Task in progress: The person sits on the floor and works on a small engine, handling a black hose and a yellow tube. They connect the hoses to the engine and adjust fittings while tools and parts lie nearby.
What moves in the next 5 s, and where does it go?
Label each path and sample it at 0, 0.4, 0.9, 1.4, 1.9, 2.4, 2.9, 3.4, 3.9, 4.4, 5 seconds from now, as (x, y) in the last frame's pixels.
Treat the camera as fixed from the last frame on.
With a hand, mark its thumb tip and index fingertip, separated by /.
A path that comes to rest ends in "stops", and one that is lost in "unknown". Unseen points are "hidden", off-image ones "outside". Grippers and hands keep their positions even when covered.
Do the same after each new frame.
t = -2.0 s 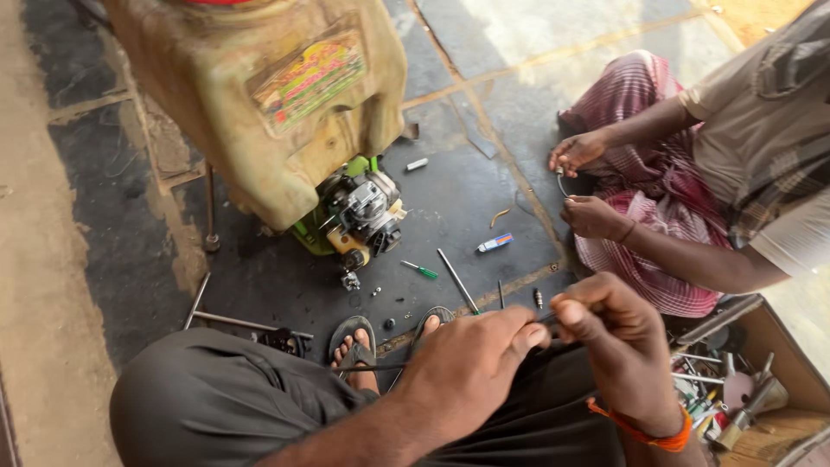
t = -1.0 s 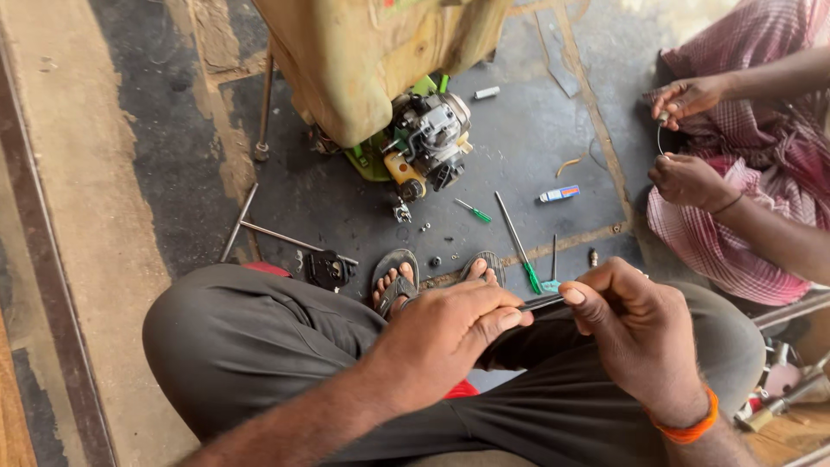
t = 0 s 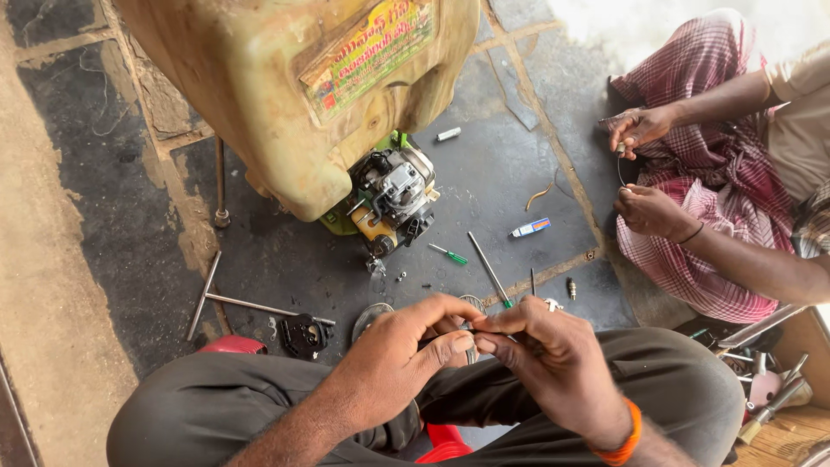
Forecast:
black rubber hose: (469, 330) (454, 344) (445, 327) (445, 327) (452, 330) (491, 333) (492, 337) (463, 329) (438, 321) (427, 315) (414, 307)
small metal fuel filter: hidden (533, 292) (509, 326) (515, 325) (514, 327) (509, 330) (509, 334) (510, 338) (509, 333) (494, 338) (494, 339)
left hand: (468, 334)/(468, 327) (487, 355)/(495, 343) (472, 332)/(475, 325) (473, 334)/(479, 329) (478, 337)/(484, 330) (484, 338)/(484, 339) (488, 341)/(488, 343) (486, 341)/(488, 335) (487, 343)/(481, 328) (468, 349)/(465, 341) (470, 349)/(467, 351)
right hand: (496, 337)/(493, 325) (546, 279)/(530, 272) (518, 343)/(499, 317) (522, 342)/(510, 316) (520, 343)/(508, 318) (518, 346)/(506, 321) (521, 342)/(503, 333) (516, 354)/(509, 327) (507, 346)/(492, 328) (503, 354)/(487, 336) (499, 350)/(488, 340)

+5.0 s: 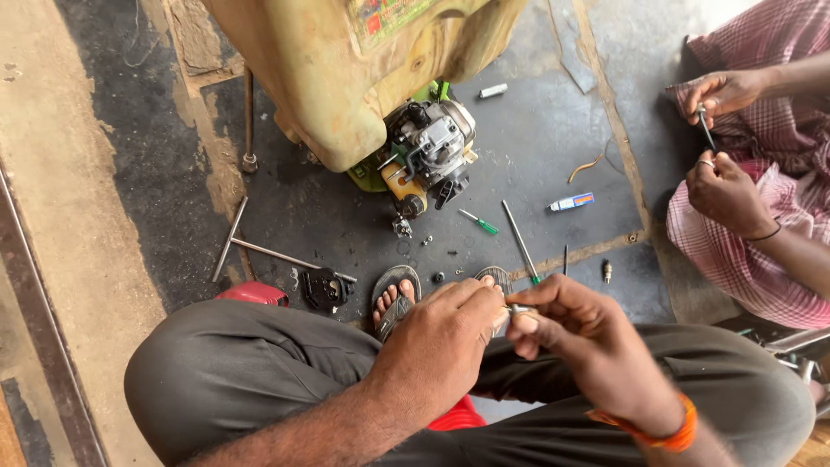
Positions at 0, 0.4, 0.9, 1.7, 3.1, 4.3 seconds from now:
black rubber hose: (435, 262) (427, 256) (502, 331) (507, 326) (544, 341) (501, 312)
small metal fuel filter: (519, 309) (503, 305) (525, 330) (527, 326) hidden (526, 300)
left hand: (492, 315)/(488, 317) (489, 298)/(501, 313) (487, 338)/(487, 343) (499, 338)/(496, 329) (534, 344)/(522, 369) (510, 310)/(506, 335)
right hand: (523, 321)/(512, 308) (524, 333)/(520, 306) (524, 346)/(525, 319) (568, 291)/(517, 297) (569, 317)/(563, 346) (537, 320)/(513, 292)

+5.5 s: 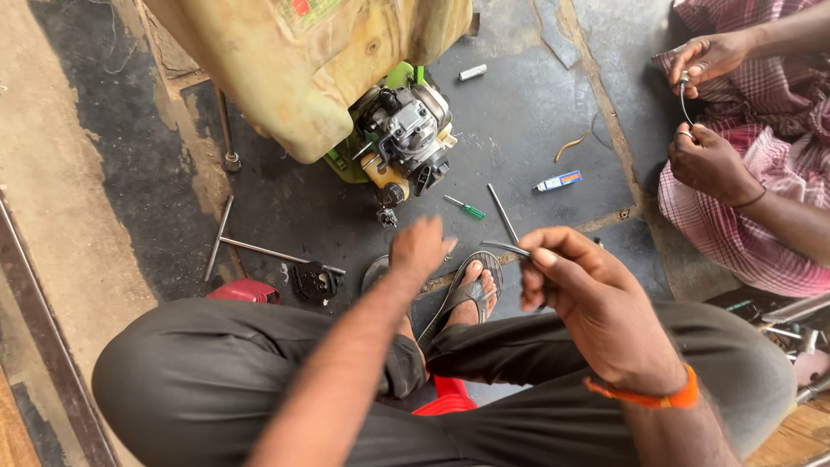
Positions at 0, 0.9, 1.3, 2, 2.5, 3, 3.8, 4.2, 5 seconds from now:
black rubber hose: (508, 248) (524, 278) (519, 275) (503, 296) (483, 305) (509, 307) hidden hidden (558, 246)
small metal fuel filter: hidden hidden (510, 220) hidden hidden (479, 259) hidden hidden (531, 209)
black rubber grommet: hidden (463, 271) (467, 274) (467, 282) (467, 290) (467, 298) (481, 315) (488, 324) (473, 333)
left hand: (458, 238)/(437, 226) (451, 270)/(479, 270) (449, 279)/(455, 273) (456, 288)/(478, 277) (462, 293)/(476, 294) (479, 316)/(467, 291) (470, 305)/(470, 302) (503, 347)/(480, 310) (463, 304)/(458, 351)
right hand: (547, 251)/(521, 247) (541, 296)/(529, 274) (528, 292)/(527, 270) (488, 308)/(498, 289) (491, 313)/(488, 294) (482, 312)/(480, 295) (481, 318)/(476, 297) (508, 314)/(487, 317) (513, 338)/(481, 313)

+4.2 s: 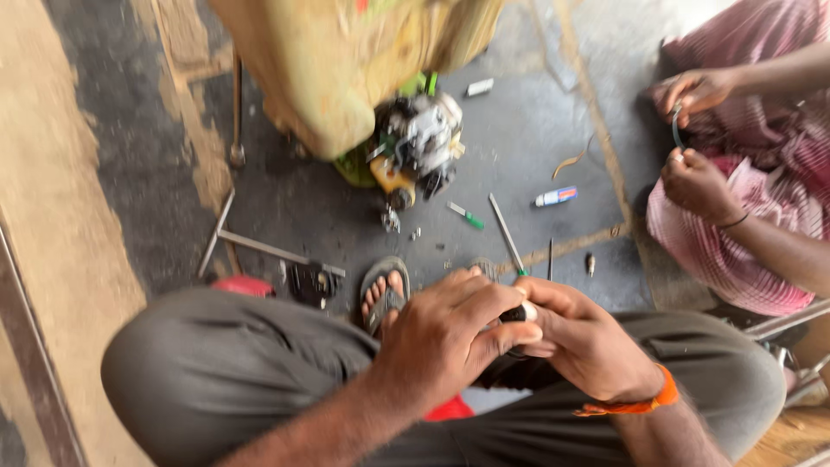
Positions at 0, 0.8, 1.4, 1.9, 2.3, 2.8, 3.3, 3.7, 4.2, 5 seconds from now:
black rubber hose: hidden (584, 243) (537, 287) (502, 321) (502, 283) (508, 282) (514, 281) (500, 271) (484, 260) (459, 259)
small metal fuel filter: hidden (560, 207) (522, 238) (493, 262) (472, 280) (481, 274) (490, 269) (477, 252) (462, 233) (445, 247)
black rubber grommet: (514, 314) (499, 323) (493, 322) (488, 322) (494, 331) (502, 343) (501, 326) (502, 318) (502, 309) (532, 319)
left hand: (533, 333)/(512, 298) (491, 294)/(484, 340) (519, 358)/(496, 330) (483, 298)/(507, 315) (494, 309)/(488, 297) (517, 359)/(487, 326) (495, 306)/(497, 335) (508, 346)/(476, 311) (491, 314)/(496, 291) (512, 317)/(503, 307)
right hand: (530, 307)/(508, 310) (534, 330)/(510, 303) (508, 331)/(503, 353) (511, 330)/(507, 302) (512, 329)/(500, 304) (507, 339)/(497, 360) (514, 324)/(516, 308) (501, 333)/(488, 331) (520, 316)/(503, 309) (534, 333)/(543, 307)

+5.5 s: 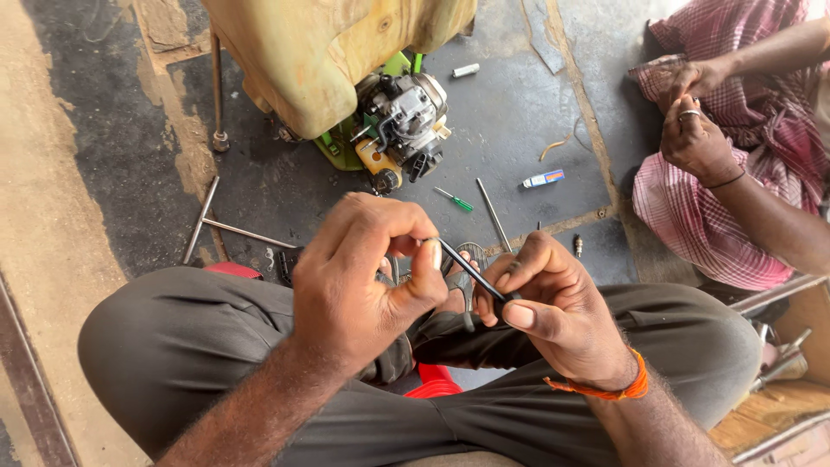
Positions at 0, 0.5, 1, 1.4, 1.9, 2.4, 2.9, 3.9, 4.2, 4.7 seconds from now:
black rubber hose: (467, 269) (397, 258) (427, 300) (353, 247) (365, 255) (434, 231) (398, 213) (306, 192) (308, 189) (522, 213)
small metal fuel filter: (428, 232) (434, 254) (460, 377) (344, 275) (419, 389) hidden hidden hidden hidden (466, 363)
black rubber grommet: (506, 305) (485, 343) hidden hidden hidden (443, 262) (417, 264) (309, 266) (314, 270) hidden
yellow tube: hidden hidden hidden hidden hidden hidden hidden hidden (695, 352) (531, 283)
left hand: (435, 237)/(420, 226) (318, 178)/(292, 176) (404, 156)/(444, 137) (223, 41)/outside (227, 110)/(264, 121) (442, 265)/(455, 275) (402, 241)/(425, 247) (281, 231)/(298, 234) (296, 243)/(311, 238) (441, 250)/(475, 272)
right hand: (513, 312)/(515, 289) (497, 345)/(496, 323) (438, 294)/(424, 312) (405, 293)/(399, 336) (418, 299)/(393, 330) (448, 280)/(458, 248) (425, 279)/(425, 289) (632, 383)/(633, 384) (724, 392)/(708, 392) (626, 334)/(594, 327)

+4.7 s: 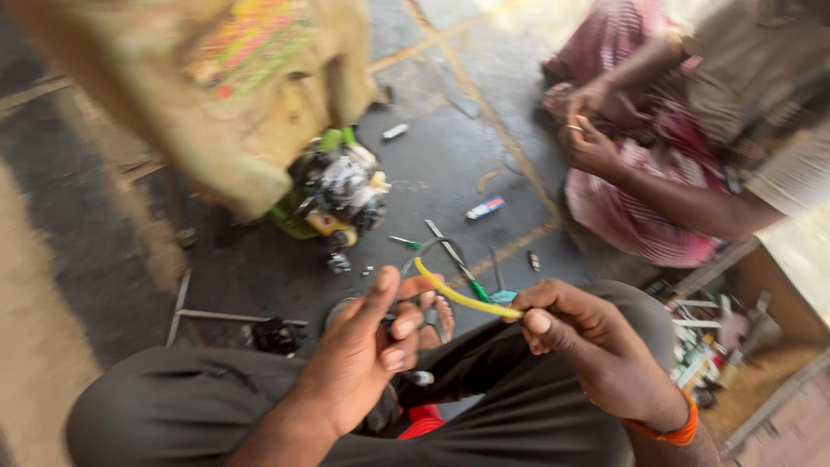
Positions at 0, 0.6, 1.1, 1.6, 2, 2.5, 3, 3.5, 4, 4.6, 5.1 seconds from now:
black rubber hose: (438, 243) (329, 267) (321, 284) (321, 281) (325, 283) (329, 274) (330, 256) (345, 294) (342, 316) (349, 306) (338, 316)
small metal fuel filter: (421, 377) hidden hidden (368, 374) (375, 363) hidden hidden hidden (374, 291) hidden hidden
black rubber grommet: hidden hidden hidden (363, 298) (372, 298) (378, 296) (377, 295) (386, 300) (395, 304) (400, 301) (403, 299)
yellow tube: (460, 297) (375, 324) (391, 349) (382, 308) (382, 302) (386, 350) (400, 403) (412, 334) (421, 421) (420, 405) (498, 390)
left hand: (379, 287)/(415, 299) (352, 283)/(378, 293) (315, 272)/(354, 269) (348, 287)/(363, 280) (353, 288)/(367, 282) (363, 290)/(382, 273) (374, 288)/(396, 272) (387, 300)/(400, 295) (392, 314)/(394, 297) (390, 307)/(407, 304) (389, 308)/(391, 286)
right hand: (541, 320)/(520, 322) (394, 333)/(393, 336) (394, 308)/(386, 304) (385, 320)/(388, 305) (384, 314)/(393, 304) (386, 309)/(388, 298) (395, 305)/(395, 294) (416, 303)/(409, 285) (418, 322)/(408, 305) (422, 311)/(408, 294) (421, 309)/(419, 304)

